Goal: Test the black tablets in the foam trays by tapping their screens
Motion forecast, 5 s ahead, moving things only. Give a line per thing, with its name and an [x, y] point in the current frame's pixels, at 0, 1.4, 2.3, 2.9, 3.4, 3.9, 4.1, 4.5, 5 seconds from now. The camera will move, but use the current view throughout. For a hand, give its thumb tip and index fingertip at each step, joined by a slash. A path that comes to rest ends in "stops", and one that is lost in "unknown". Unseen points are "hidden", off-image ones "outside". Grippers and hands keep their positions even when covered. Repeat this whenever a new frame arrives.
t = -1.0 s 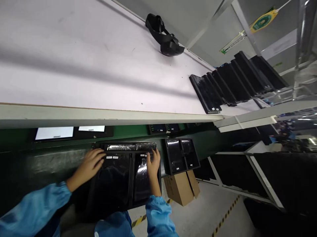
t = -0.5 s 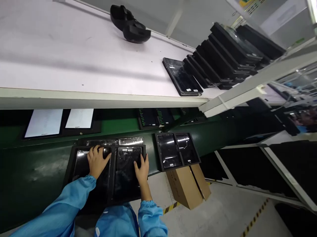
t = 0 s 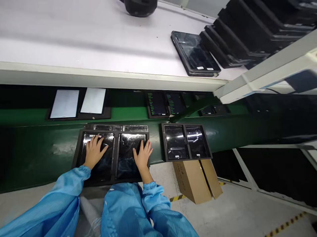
left hand: [106, 146]/[103, 139] [79, 179]/[80, 175] [72, 179]/[76, 169] [81, 165]/[74, 158] [91, 166]/[92, 157] [93, 171]/[97, 166] [76, 175]/[79, 168] [80, 173]/[73, 165] [109, 167]/[112, 159]
right hand: [135, 149]/[141, 141] [118, 176]/[115, 170] [136, 168]/[138, 157] [144, 136]/[150, 132] [144, 147]/[145, 143] [145, 146]/[147, 144] [142, 148]/[149, 142] [124, 171]/[126, 154] [137, 156]/[147, 146]

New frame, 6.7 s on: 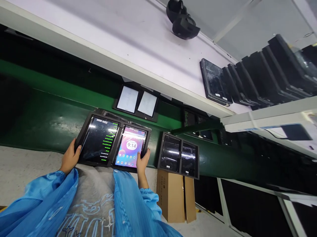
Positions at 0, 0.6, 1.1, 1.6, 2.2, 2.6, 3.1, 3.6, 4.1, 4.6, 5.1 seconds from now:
right hand: [140, 152]/[148, 148] [143, 151]/[145, 149] [135, 141]/[134, 136] [135, 132]/[133, 128] [137, 145]/[139, 139] [126, 136]/[127, 130] [137, 140]/[137, 135] [133, 151]/[134, 147] [119, 155]/[121, 147] [130, 143]/[130, 138] [120, 159]/[127, 143]

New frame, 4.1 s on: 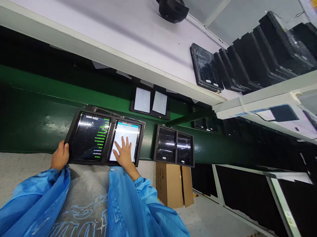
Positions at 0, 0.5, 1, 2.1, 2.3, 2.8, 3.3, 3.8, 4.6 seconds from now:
right hand: [114, 150]/[115, 142] [124, 137]/[124, 132] [115, 154]/[121, 137] [122, 122]/[134, 114] [121, 122]/[134, 115] [123, 121]/[134, 115] [141, 132]/[144, 128] [133, 144]/[143, 136] [132, 140]/[144, 135]

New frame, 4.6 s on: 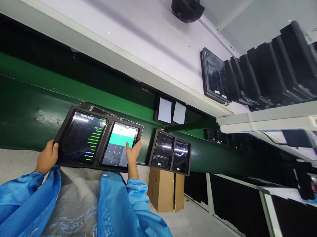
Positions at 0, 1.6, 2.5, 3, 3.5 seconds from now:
black foam tray with two tablets: [103, 142] [102, 142] [103, 142] [100, 114] [97, 87]
right hand: [128, 143]/[140, 139] [134, 143]/[138, 139] [133, 160]/[134, 158] unknown

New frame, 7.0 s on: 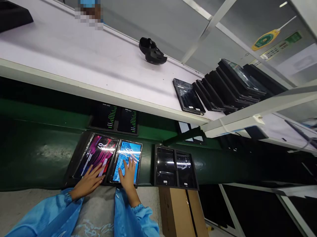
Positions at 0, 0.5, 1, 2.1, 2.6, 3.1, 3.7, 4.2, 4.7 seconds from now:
left hand: [100, 179]/[105, 174] [80, 161]/[78, 155] [85, 151]/[83, 147] [76, 161]/[76, 156] [86, 147]/[85, 141] [96, 135]/[96, 132] [94, 136]/[95, 133] [121, 143]/[124, 137] [133, 148]/[129, 142]
right hand: [120, 169]/[123, 160] [139, 167]/[142, 165] [139, 168]/[136, 168] [129, 149]/[129, 144] [138, 173]/[142, 172] [125, 182]/[131, 181] [119, 177]/[124, 179] [118, 178]/[124, 179] [121, 179]/[124, 180]

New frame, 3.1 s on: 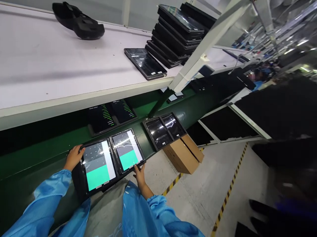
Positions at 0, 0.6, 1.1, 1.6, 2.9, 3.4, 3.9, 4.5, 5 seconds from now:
left hand: [84, 148]/[83, 145] [83, 150]/[83, 146] [113, 139]/[113, 132] [126, 136]/[120, 134] [80, 152]/[80, 147] [87, 149]/[84, 143] [86, 149]/[84, 143] [94, 147]/[88, 143] [98, 144]/[92, 141]
right hand: [136, 164]/[141, 160] [130, 165]/[135, 163] [128, 166]/[134, 163] [132, 165]/[135, 164] [130, 164]/[134, 163] unknown

